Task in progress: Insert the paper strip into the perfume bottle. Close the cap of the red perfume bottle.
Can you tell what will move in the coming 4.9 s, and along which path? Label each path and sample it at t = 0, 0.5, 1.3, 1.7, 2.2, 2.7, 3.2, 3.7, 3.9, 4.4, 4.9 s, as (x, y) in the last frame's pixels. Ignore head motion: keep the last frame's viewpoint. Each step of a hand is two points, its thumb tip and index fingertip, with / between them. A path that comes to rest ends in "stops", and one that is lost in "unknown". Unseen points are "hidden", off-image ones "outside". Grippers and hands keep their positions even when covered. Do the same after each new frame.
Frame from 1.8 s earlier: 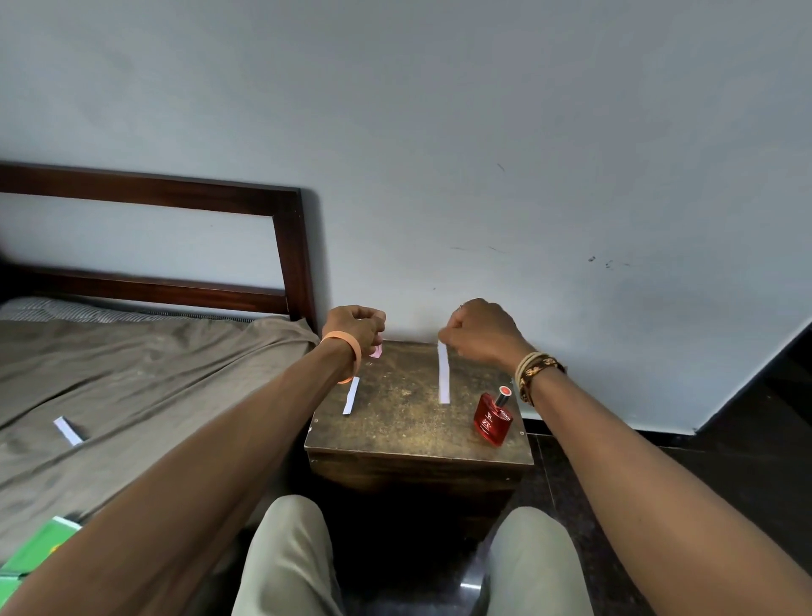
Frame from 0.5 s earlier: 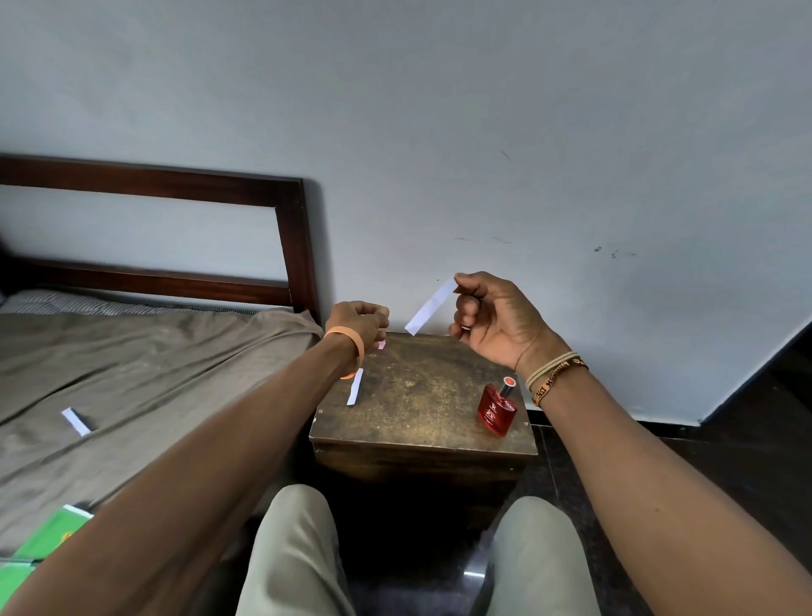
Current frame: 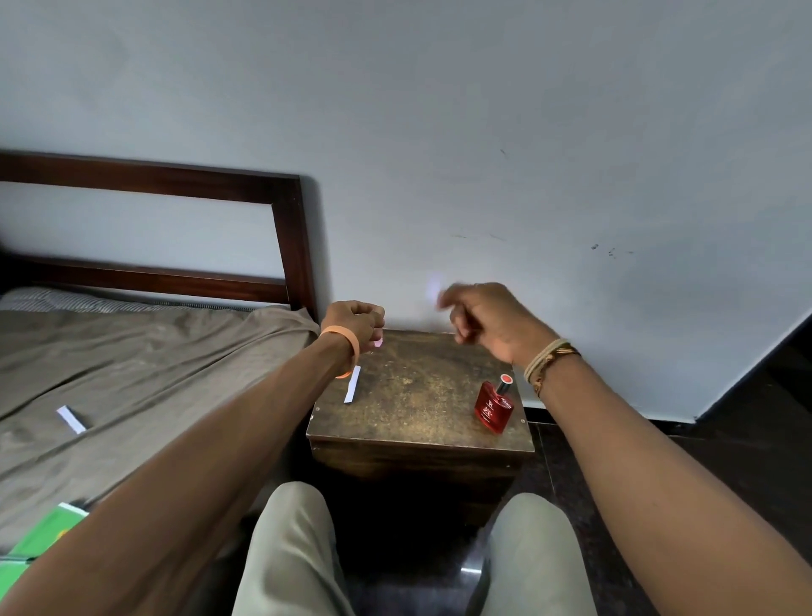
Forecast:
short white paper strip: (435, 292) (429, 317) (456, 363) (439, 351) (463, 342) (475, 359) stops
left hand: (380, 318)/(381, 316) (382, 313)/(383, 313) (389, 318)/(389, 318) (421, 330)/(420, 327) (465, 330)/(468, 328) (471, 345)/(474, 344) (472, 350)/(474, 349) (469, 348)/(473, 348) (469, 349)/(473, 348) (465, 349)/(469, 346) (479, 374)/(480, 357)
right hand: (439, 302)/(438, 313) (435, 303)/(437, 314) (462, 335)/(464, 348) (448, 323)/(451, 335) (467, 323)/(468, 332) (476, 339)/(479, 345) (476, 342)/(476, 349) (475, 342)/(476, 348) (476, 342)/(476, 345) (483, 339)/(483, 339) (510, 329)/(512, 348)

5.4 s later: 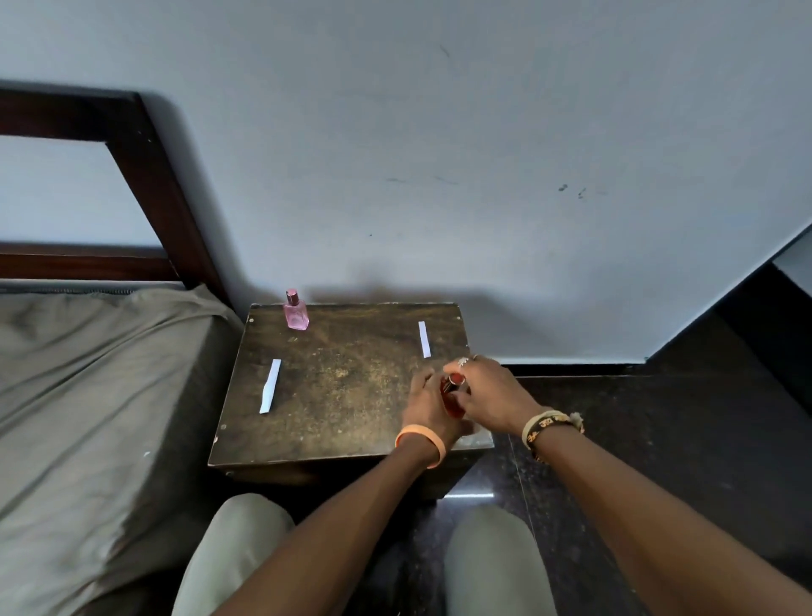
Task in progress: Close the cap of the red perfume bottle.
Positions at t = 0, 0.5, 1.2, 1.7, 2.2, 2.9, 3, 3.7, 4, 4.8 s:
red perfume bottle: (452, 395) (448, 397) (442, 393) (442, 394) (437, 396) (437, 396) (435, 396) (434, 389) (437, 393) (439, 404)
left hand: (477, 428)/(450, 378) (474, 427)/(449, 374) (470, 410)/(443, 373) (469, 410)/(442, 374) (465, 413)/(437, 378) (463, 414)/(437, 377) (464, 413)/(438, 376) (463, 413)/(437, 378) (470, 416)/(439, 375) (468, 418)/(435, 377)
right hand: (454, 392)/(442, 374) (453, 382)/(450, 382) (451, 384)/(440, 379) (444, 390)/(436, 374) (442, 384)/(436, 372) (436, 387)/(436, 377) (436, 387)/(439, 371) (429, 373)/(448, 378) (430, 377)/(449, 377) (423, 369)/(448, 378)

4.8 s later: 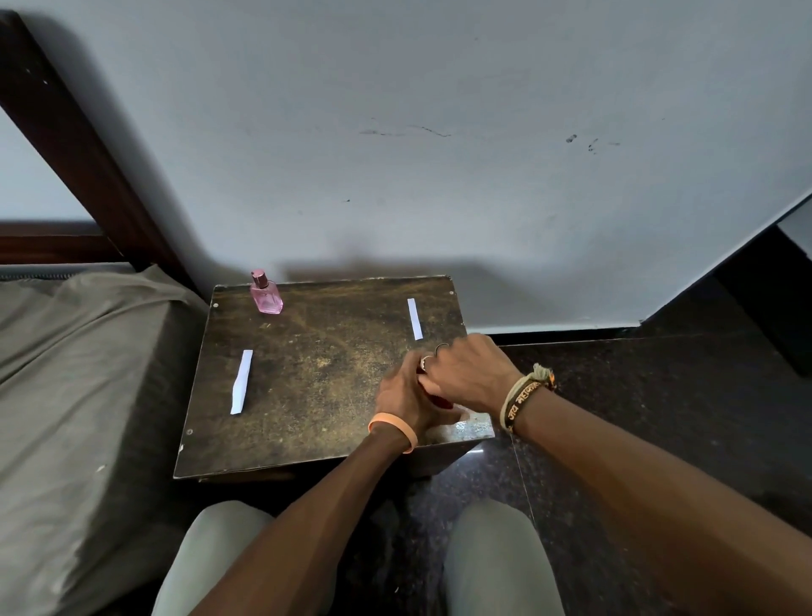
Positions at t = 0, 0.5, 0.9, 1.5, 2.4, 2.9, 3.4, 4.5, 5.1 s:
red perfume bottle: (434, 394) (432, 391) (432, 386) (422, 375) (430, 392) (424, 328) (416, 278) (412, 285) (412, 285)
left hand: (468, 413)/(429, 367) (464, 409)/(429, 367) (470, 412)/(430, 369) (444, 395)/(424, 369) (422, 412)/(423, 367) (404, 328)/(413, 302) (402, 280)/(404, 261) (377, 294)/(381, 266) (320, 275)/(325, 259)
right hand: (416, 361)/(445, 369) (424, 362)/(443, 369) (418, 371)/(452, 369) (418, 361)/(437, 367) (416, 406)/(436, 389) (437, 334)/(437, 317) (430, 281)/(428, 263) (444, 294)/(445, 261) (412, 269)/(410, 235)

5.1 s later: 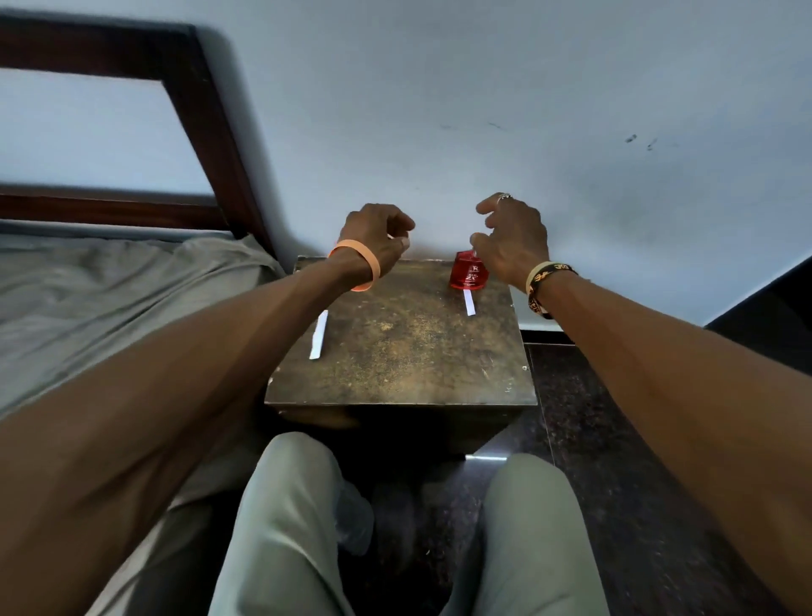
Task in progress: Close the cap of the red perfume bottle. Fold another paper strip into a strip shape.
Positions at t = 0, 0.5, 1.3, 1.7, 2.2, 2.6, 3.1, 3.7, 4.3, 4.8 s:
long folded white paper strip: (318, 334) (318, 334) (319, 334) (322, 337) (360, 304) (446, 274) (462, 272) (458, 288) (471, 289) (460, 277)
left hand: (404, 238)/(408, 226) (263, 275)/(268, 266) (303, 334)/(309, 329) (315, 337)/(319, 331) (357, 288)/(359, 290) (448, 240)/(446, 242) (461, 229)/(449, 222) (451, 270)/(443, 258) (463, 299)/(470, 266) (445, 295)/(470, 250)
right hand: (480, 238)/(480, 211) (297, 257)/(295, 237) (326, 339)/(318, 342) (325, 344)/(316, 335) (350, 311)/(359, 291) (447, 288)/(455, 265) (465, 301)/(473, 272) (462, 313)/(450, 301) (452, 285)/(464, 295) (461, 281)/(467, 286)

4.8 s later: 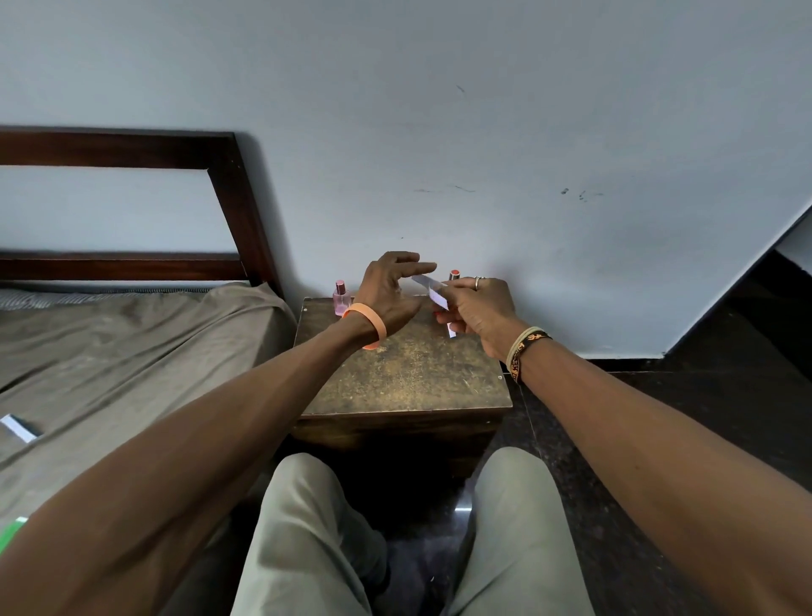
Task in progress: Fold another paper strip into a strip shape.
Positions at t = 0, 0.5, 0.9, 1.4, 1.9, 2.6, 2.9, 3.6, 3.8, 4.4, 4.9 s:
long folded white paper strip: (430, 288) (420, 274) (409, 267) (420, 290) (431, 305) (432, 308) (436, 306) (399, 281) (403, 286) (424, 308) (430, 314)
left hand: (419, 300)/(434, 268) (408, 271)/(414, 261) (379, 256)/(392, 262) (414, 271)/(398, 261) (405, 296)/(419, 295) (419, 311)/(425, 298) (415, 303)/(423, 298) (384, 258)/(387, 263) (396, 270)/(388, 271) (416, 296)/(414, 295) (423, 314)/(431, 307)
right hand: (428, 288)/(433, 292) (439, 280)/(437, 289) (438, 281)/(432, 285) (421, 303)/(423, 294) (428, 304)/(427, 297) (429, 314)/(438, 302) (433, 305)/(435, 303) (423, 300)/(425, 291) (424, 300)/(425, 291) (422, 321)/(429, 306) (423, 316)/(435, 305)

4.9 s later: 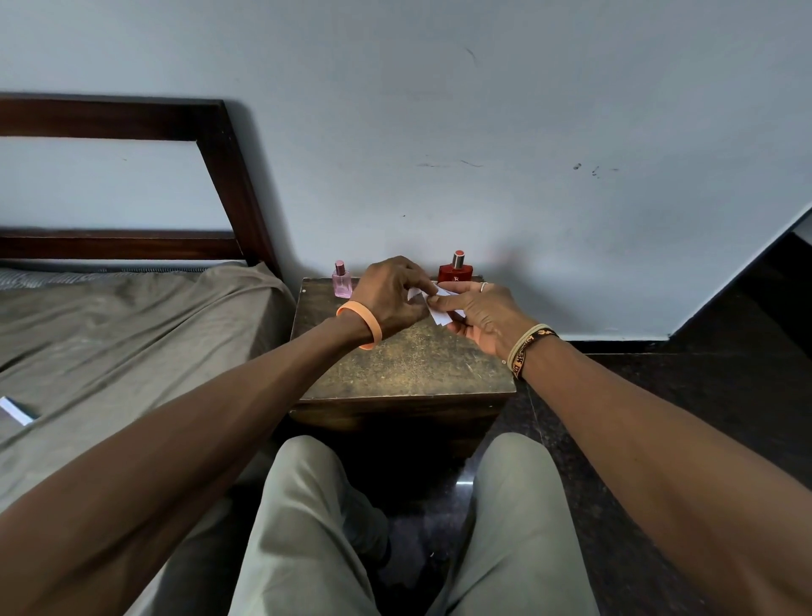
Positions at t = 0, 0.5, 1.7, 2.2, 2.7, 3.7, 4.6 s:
long folded white paper strip: (434, 300) (436, 300) (407, 287) (427, 297) (417, 287) (398, 288) (410, 305)
left hand: (426, 300)/(434, 292) (421, 298)/(431, 286) (400, 274)/(383, 260) (417, 300)/(427, 291) (415, 268)/(408, 271) (394, 274)/(387, 242) (397, 290)/(408, 281)
right hand: (426, 302)/(439, 290) (427, 299)/(437, 291) (423, 310)/(424, 294) (425, 301)/(428, 294) (434, 296)/(430, 289) (413, 317)/(420, 307) (416, 317)/(416, 308)

